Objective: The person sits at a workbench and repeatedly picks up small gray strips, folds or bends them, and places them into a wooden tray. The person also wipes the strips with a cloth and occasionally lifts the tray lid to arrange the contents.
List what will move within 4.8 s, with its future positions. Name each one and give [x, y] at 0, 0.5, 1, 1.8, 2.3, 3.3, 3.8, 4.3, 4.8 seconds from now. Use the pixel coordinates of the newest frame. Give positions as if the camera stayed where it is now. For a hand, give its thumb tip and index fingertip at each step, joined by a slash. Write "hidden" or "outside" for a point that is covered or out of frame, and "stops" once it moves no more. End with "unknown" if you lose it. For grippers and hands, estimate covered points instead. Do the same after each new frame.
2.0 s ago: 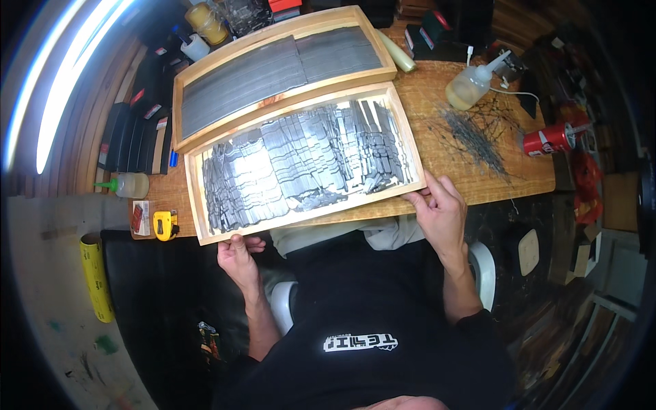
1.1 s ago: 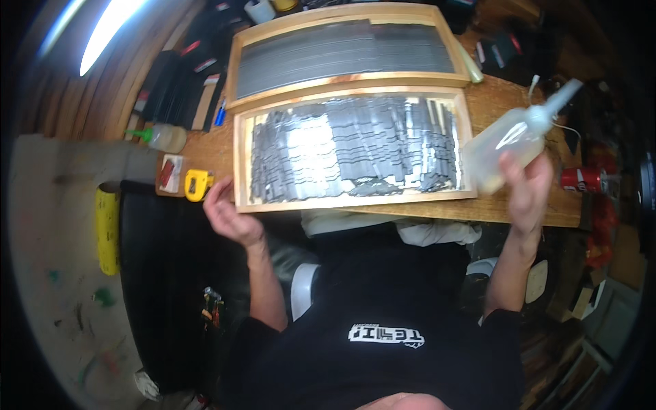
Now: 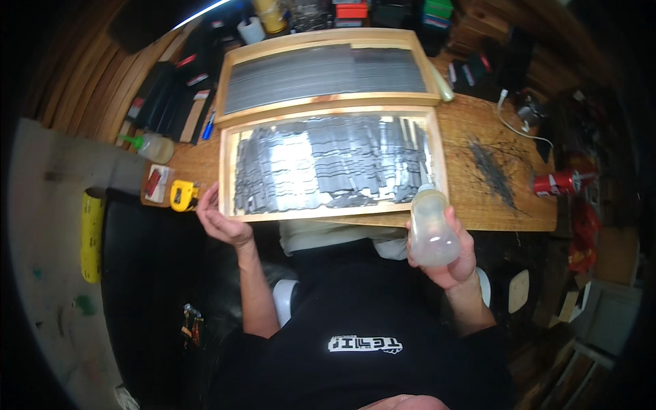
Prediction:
translucent squeeze bottle with clear nozzle: [433, 225] [492, 176] [505, 126] [499, 122] stops
stack of thin gray strips: [412, 147] [412, 147] [412, 147] [412, 147] [406, 156] [404, 209] [379, 262] [388, 259] [377, 256]
left hand: [207, 212]/[211, 189] [207, 206]/[213, 185] [207, 201]/[212, 185] [212, 201]/[214, 186] [214, 202]/[216, 188] [306, 227]/[299, 201] [380, 247]/[384, 238] [394, 246]/[397, 243] [381, 249]/[383, 243]
right hand: [453, 206]/[414, 211] [481, 181]/[483, 163] [492, 123]/[505, 121] [410, 178]/[423, 175] [412, 178]/[421, 184] [416, 231]/[423, 231] [392, 306]/[401, 296] [378, 300]/[380, 291] [422, 248]/[426, 241]

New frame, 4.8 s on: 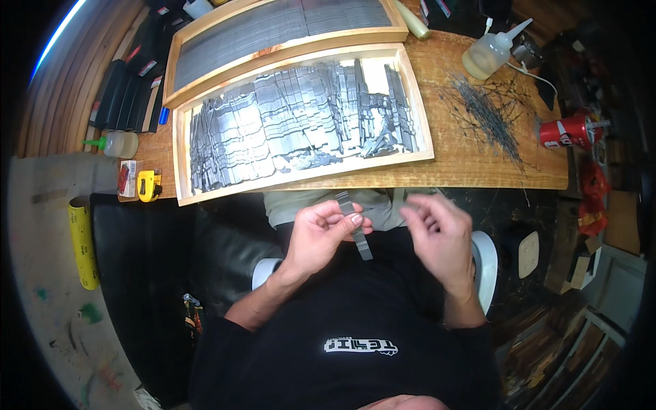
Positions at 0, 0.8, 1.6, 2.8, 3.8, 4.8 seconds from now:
stack of thin gray strips: [355, 225] [349, 229] [350, 222] [378, 233] [372, 231] [378, 246]
left hand: [358, 217]/[361, 209] [345, 217]/[350, 208] [342, 206]/[349, 194] [384, 219]/[388, 210] [378, 217]/[382, 207] [383, 235]/[387, 210]
right hand: [406, 212]/[411, 203] [407, 123]/[413, 127] [378, 240]/[388, 240] [376, 287]/[377, 274] [388, 264]/[399, 253] [504, 225]/[452, 201]

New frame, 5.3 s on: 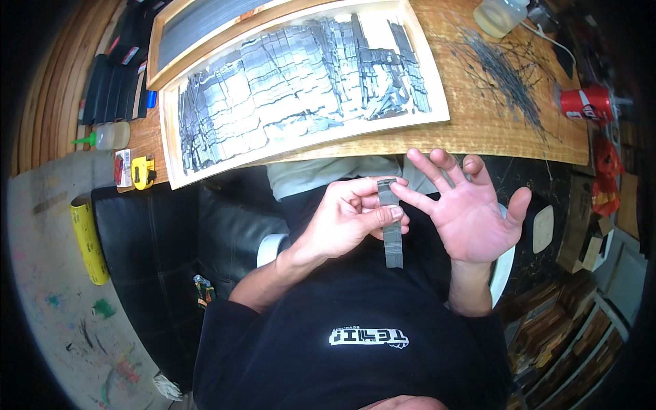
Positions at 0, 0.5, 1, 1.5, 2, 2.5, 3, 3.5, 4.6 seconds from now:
stack of thin gray strips: [392, 222] [389, 226] [381, 197] [374, 199] [368, 190] [373, 180] [377, 178] [376, 178] [368, 182]
light gray cloth: [395, 169] [395, 169] [395, 169] [395, 169] [427, 204] [417, 193] [415, 196] [416, 193] [407, 203]
left hand: [397, 211]/[404, 183] [396, 212]/[402, 186] [386, 184]/[393, 175] [375, 179]/[380, 176] [359, 164]/[363, 165] [369, 166]/[372, 164] [384, 178]/[388, 181] [383, 177]/[387, 178] [352, 152]/[358, 150]
right hand: [528, 194]/[469, 169] [529, 206]/[481, 177] [376, 254]/[375, 242] [422, 219]/[423, 208] [458, 238]/[453, 225] [405, 201]/[405, 180] [383, 203]/[386, 190] [387, 191]/[386, 191] [402, 216]/[403, 195]

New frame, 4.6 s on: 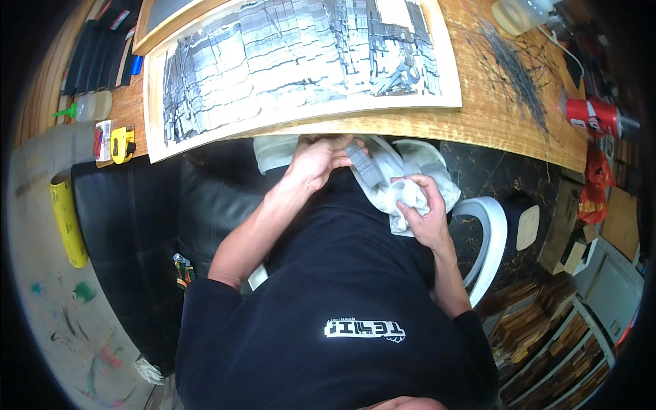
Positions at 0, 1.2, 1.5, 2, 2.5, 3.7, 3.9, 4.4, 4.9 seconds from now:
stack of thin gray strips: [362, 164] [384, 200] [381, 210] [385, 203] [377, 179] [362, 185] [344, 175] [331, 189] [338, 182]
light gray cloth: [408, 190] [410, 176] [415, 175] [411, 165] stops
left hand: [348, 131]/[353, 130] [392, 207]/[392, 207] [395, 203]/[396, 202] [392, 219]/[396, 212] [386, 202]/[388, 190] [368, 171]/[373, 169] [354, 190]/[355, 182] [342, 196]/[346, 189] [344, 192]/[349, 181]
right hand: [396, 202]/[398, 180] [398, 146]/[394, 154] [387, 171]/[386, 168] [402, 169]/[393, 163] [383, 179]/[382, 164] [360, 154]/[351, 158] [348, 179]/[345, 170] [334, 195]/[332, 185] [341, 190]/[338, 172]

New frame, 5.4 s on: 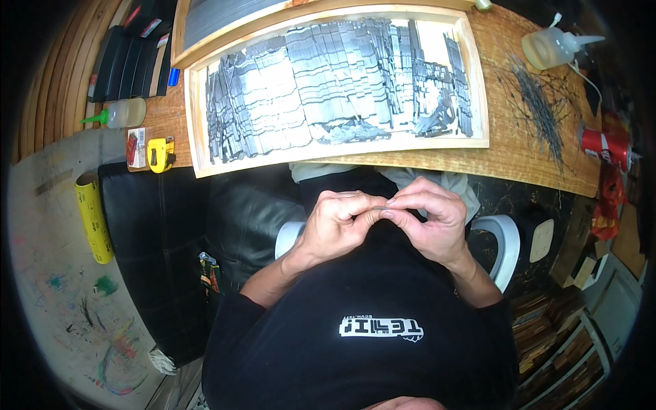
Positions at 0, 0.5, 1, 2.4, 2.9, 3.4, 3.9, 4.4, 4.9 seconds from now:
stack of thin gray strips: [381, 208] [382, 208] [382, 207] [395, 181] [403, 184] [426, 163] [411, 183] [392, 204] [384, 206]
thin dark gray strip: hidden hidden hidden [544, 145] [566, 125] hidden hidden hidden hidden
left hand: [382, 211]/[388, 202] [384, 212]/[388, 203] [386, 211]/[390, 203] [406, 188]/[412, 178] [415, 192]/[420, 184] [431, 173]/[436, 156] [422, 198]/[423, 190] [400, 195]/[400, 198] [384, 211]/[385, 205]
right hand: [384, 214]/[390, 204] [385, 213]/[392, 205] [387, 212]/[394, 204] [558, 115]/[562, 118] [577, 101]/[576, 105] [443, 163]/[446, 157] [419, 187]/[426, 174] [392, 184]/[387, 177] [380, 209]/[380, 200]

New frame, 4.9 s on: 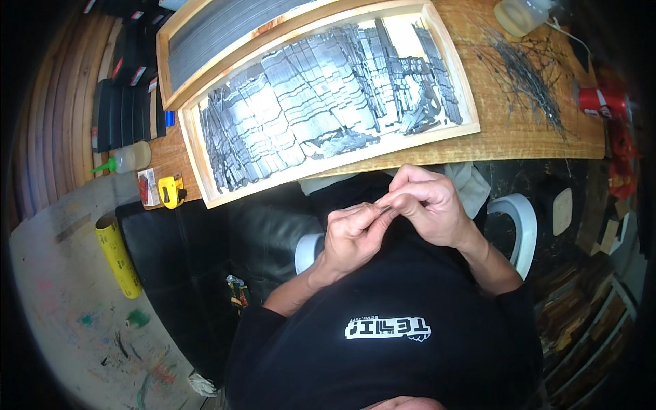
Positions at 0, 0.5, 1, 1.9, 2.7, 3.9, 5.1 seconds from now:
left hand: [390, 212]/[389, 207] [396, 218]/[395, 209] [399, 195]/[402, 200] [394, 216]/[401, 207] [397, 218]/[397, 204] [396, 212]/[399, 199] [386, 216]/[387, 209]
right hand: [383, 212]/[381, 203] [387, 219]/[385, 209] [391, 190]/[389, 187] [388, 218]/[391, 208] [392, 216]/[398, 207] [482, 175]/[487, 172] [380, 219]/[376, 209]

